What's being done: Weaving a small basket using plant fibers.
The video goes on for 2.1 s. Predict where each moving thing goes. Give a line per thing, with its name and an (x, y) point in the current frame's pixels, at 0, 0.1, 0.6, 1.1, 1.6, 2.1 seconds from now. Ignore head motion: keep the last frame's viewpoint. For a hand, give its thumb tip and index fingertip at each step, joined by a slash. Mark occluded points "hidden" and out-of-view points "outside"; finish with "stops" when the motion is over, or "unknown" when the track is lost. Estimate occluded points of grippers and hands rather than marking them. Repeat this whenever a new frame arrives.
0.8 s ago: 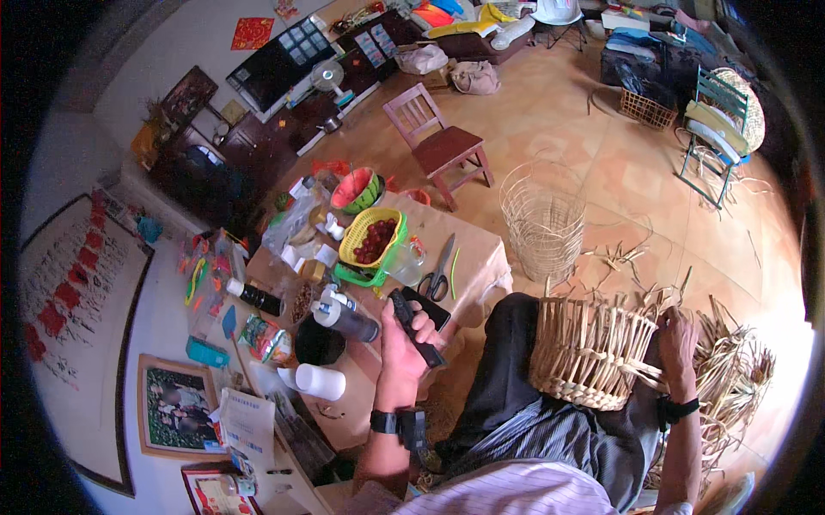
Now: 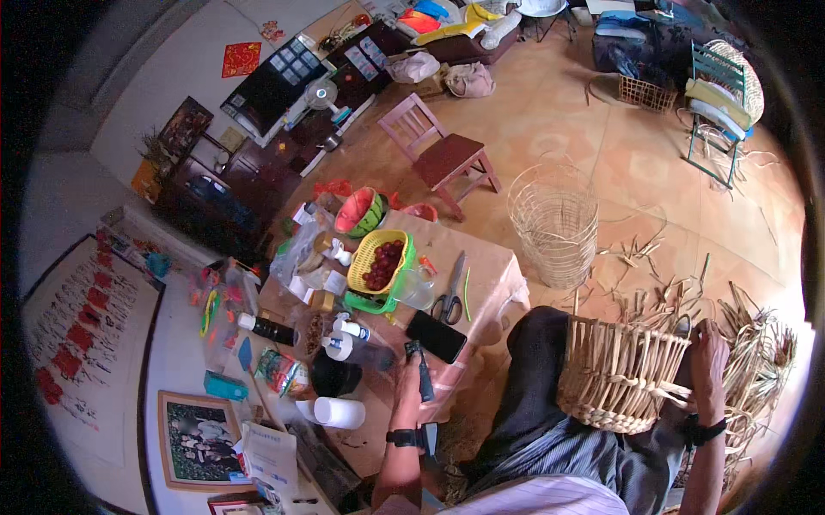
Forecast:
black remote control: (419, 370) (415, 371) (394, 354) (412, 341) (458, 374) (458, 374)
small woven plant-fiber basket: (621, 373) (620, 375) (592, 373) (605, 373) (614, 379) (627, 375)
left hand: (414, 351)/(421, 356) (412, 350)/(416, 358) (410, 354)/(393, 350) (414, 341)/(401, 328) (642, 362)/(632, 342) (622, 389)/(616, 373)
right hand: (697, 332)/(700, 332) (695, 332)/(700, 333) (685, 335)/(690, 331) (659, 391)/(665, 380) (632, 415)/(640, 404) (653, 424)/(668, 413)

